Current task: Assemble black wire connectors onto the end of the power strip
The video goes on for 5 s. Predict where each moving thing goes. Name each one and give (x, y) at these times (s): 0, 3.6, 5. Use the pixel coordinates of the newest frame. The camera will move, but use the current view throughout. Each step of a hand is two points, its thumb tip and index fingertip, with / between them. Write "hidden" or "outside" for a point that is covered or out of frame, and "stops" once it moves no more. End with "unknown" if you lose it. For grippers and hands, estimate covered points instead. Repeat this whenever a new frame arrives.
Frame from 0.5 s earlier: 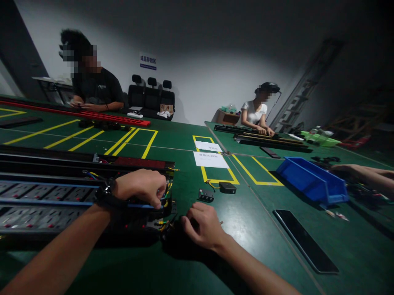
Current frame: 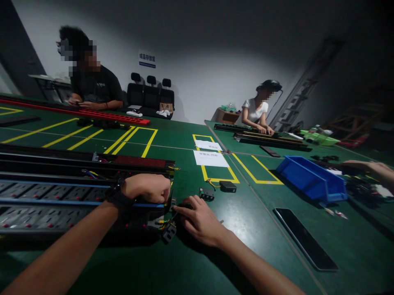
left hand: (159, 200)/(161, 207) (183, 223)/(176, 226) (180, 191)/(178, 195)
right hand: (182, 220)/(173, 208) (224, 226)/(217, 224) (189, 196)/(184, 190)

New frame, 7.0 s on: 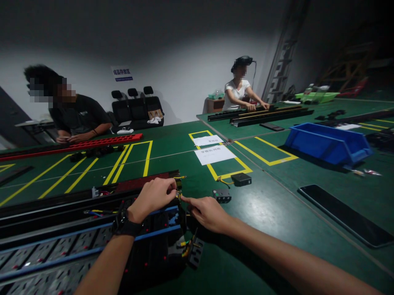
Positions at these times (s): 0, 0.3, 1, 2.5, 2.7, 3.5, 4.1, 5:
left hand: (173, 191)/(174, 193) (175, 192)/(173, 195) (176, 193)/(182, 194) stops
right hand: (194, 209)/(180, 198) (193, 208)/(179, 199) (193, 209)/(179, 198) (195, 210)/(179, 199) (194, 210)/(180, 198) (194, 210)/(180, 198) (194, 210)/(184, 197) (245, 170)/(248, 168)

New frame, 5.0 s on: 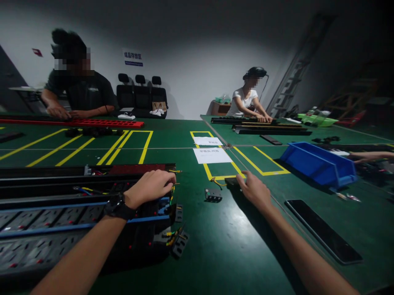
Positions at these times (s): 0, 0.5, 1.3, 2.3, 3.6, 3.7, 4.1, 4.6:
black box-shaped wire connector: (232, 183) (240, 180) (226, 177) (193, 206) (180, 191) stops
left hand: (170, 184)/(173, 186) (172, 184)/(172, 186) (171, 185)/(172, 186) (170, 184)/(172, 187) (170, 185)/(172, 188) (170, 185)/(170, 188) (169, 185)/(170, 187) (171, 184)/(165, 187)
right hand: (238, 176)/(242, 174) (236, 179)/(235, 178) (232, 177)/(233, 180) (202, 204)/(197, 205) (182, 200)/(174, 183) (183, 203)/(173, 183) (187, 204)/(173, 184) (188, 197)/(179, 189)

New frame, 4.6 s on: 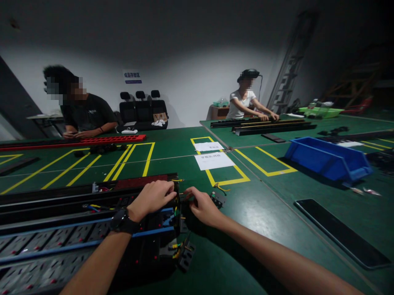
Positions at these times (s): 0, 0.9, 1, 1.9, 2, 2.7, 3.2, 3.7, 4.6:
short yellow-green wire: (221, 188) (221, 188) (221, 188) (221, 188) (220, 187) (216, 182) (217, 182) (216, 181) (220, 178)
right hand: (193, 205)/(183, 197) (193, 205)/(185, 202) (193, 206)/(185, 202) (195, 191)/(189, 188) (202, 179)/(198, 176) (215, 183)/(216, 184) (214, 182)/(214, 180) (217, 182)/(215, 180) (220, 175)/(217, 175)

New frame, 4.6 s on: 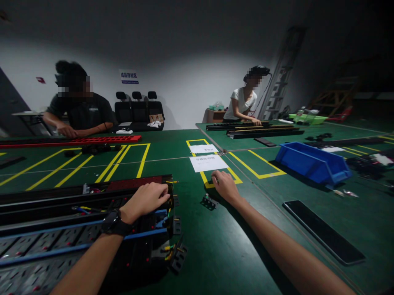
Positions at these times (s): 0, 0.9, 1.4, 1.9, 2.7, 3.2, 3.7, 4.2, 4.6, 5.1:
short yellow-green wire: (214, 180) hidden hidden hidden (174, 185) (175, 190) stops
right hand: (214, 177)/(211, 177) (212, 180)/(210, 182) (212, 179)/(209, 180) (208, 179)/(206, 180) (181, 187)/(177, 181) (186, 184)/(182, 182) (209, 204)/(206, 203) (204, 195)/(207, 198) (205, 197)/(209, 195) (207, 197)/(206, 191)

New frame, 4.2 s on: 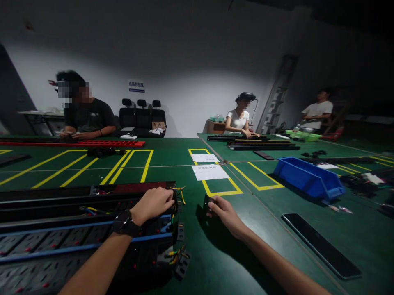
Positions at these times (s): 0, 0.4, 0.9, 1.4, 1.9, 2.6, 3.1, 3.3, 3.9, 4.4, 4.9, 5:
black wire connector with terminals: (208, 206) (205, 211) (213, 205) (208, 204) (213, 204) (190, 184) (187, 186) (186, 186) (183, 191) stops
right hand: (209, 202)/(211, 206) (210, 203)/(213, 203) (212, 204)/(210, 199) (211, 204)/(208, 195) (216, 207)/(214, 206) (190, 188)/(191, 186) (187, 191)/(186, 179) (186, 193)/(186, 179) (184, 191)/(183, 189) (192, 194)/(191, 187) (190, 291)/(177, 252) (191, 294)/(185, 265)

